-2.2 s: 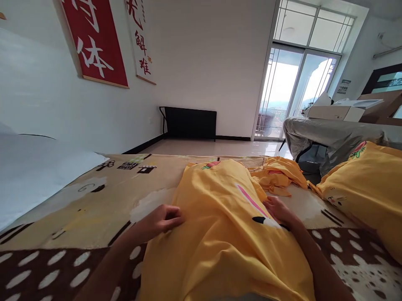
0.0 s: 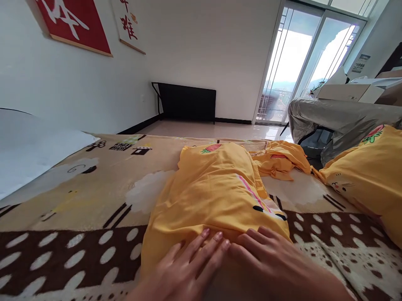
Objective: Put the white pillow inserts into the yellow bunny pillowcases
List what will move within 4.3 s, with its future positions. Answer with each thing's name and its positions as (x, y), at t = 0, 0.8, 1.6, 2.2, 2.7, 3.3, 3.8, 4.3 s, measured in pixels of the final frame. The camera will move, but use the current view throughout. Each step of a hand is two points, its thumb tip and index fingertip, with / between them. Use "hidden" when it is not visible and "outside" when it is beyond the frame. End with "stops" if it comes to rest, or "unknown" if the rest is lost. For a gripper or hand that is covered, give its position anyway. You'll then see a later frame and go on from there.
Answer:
yellow bunny pillowcase: hidden (216, 188) (210, 163) (210, 161) (216, 144) stops
white pillow insert: (227, 283) (220, 225) (220, 225) (220, 225) (220, 225) (215, 172) (209, 183) (214, 187)
left hand: (199, 289)/(234, 249) (131, 190)/(141, 188) (154, 126)/(154, 126) (179, 173)/(180, 173) unknown
right hand: (240, 278)/(227, 263) (297, 204)/(284, 199) (275, 144)/(272, 147) (248, 170)/(247, 170) (262, 200)/(253, 181) (280, 158)/(276, 155) (288, 157)/(278, 159) (301, 155)/(288, 161)

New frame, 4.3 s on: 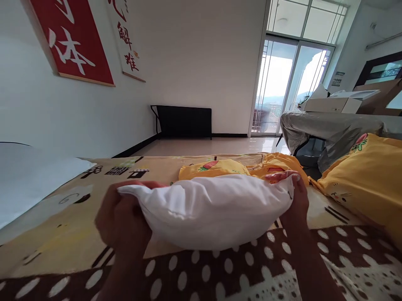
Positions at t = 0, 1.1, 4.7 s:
white pillow insert: (214, 211) (218, 237) (226, 255)
left hand: (141, 195)/(148, 193) (237, 230)/(224, 249) (220, 213)/(221, 221)
right hand: (293, 174)/(282, 180) (223, 235)/(233, 247) (222, 214)/(219, 219)

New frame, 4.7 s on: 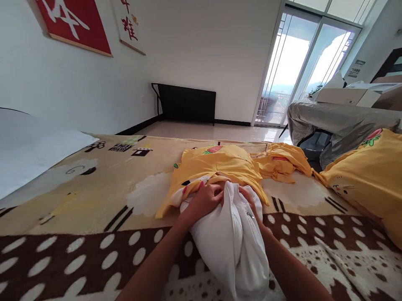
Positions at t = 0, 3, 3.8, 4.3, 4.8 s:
yellow bunny pillowcase: (217, 166) (227, 154) (218, 151) (222, 148) hidden
white pillow insert: (227, 230) (226, 193) (254, 178) (248, 163) (234, 126)
left hand: (226, 192)/(226, 200) (224, 161)/(224, 159) (249, 173)/(246, 171) (272, 166)/(273, 168) unknown
right hand: (231, 193)/(226, 197) (232, 166)/(233, 160) (220, 183)/(220, 166) (233, 161)/(226, 154) (210, 100)/(183, 38)

